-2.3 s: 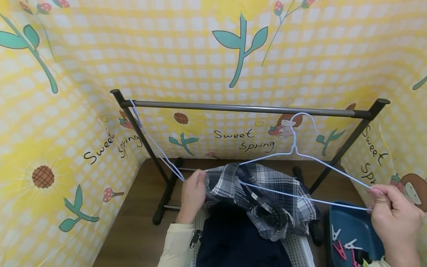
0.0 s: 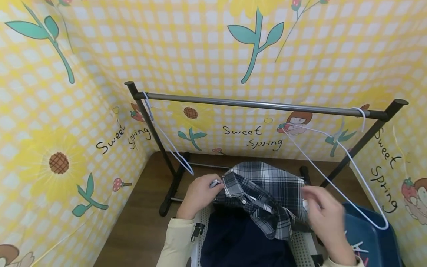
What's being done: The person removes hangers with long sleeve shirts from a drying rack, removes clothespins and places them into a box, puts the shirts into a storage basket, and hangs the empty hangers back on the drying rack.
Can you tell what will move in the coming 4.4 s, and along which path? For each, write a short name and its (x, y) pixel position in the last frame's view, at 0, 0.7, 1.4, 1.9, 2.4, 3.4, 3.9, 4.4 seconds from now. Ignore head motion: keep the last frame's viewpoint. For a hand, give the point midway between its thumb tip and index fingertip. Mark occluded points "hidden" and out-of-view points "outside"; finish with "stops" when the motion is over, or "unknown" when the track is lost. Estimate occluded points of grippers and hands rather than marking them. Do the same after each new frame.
gray plaid long sleeve shirt: (264, 196) (262, 195) (250, 178) (257, 209) (259, 209) (265, 205) (263, 204) (254, 198)
left hand: (216, 184) (220, 191) (221, 190) (214, 253) (191, 211) (232, 204) (242, 234) unknown

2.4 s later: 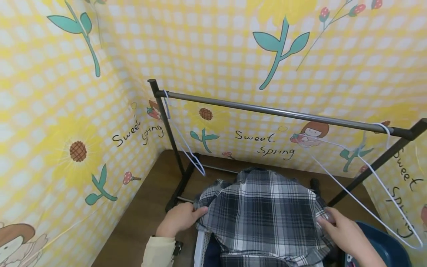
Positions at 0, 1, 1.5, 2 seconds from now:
gray plaid long sleeve shirt: (266, 217) (273, 213) (270, 212) (262, 206)
left hand: (197, 211) (239, 208) (246, 241) unknown

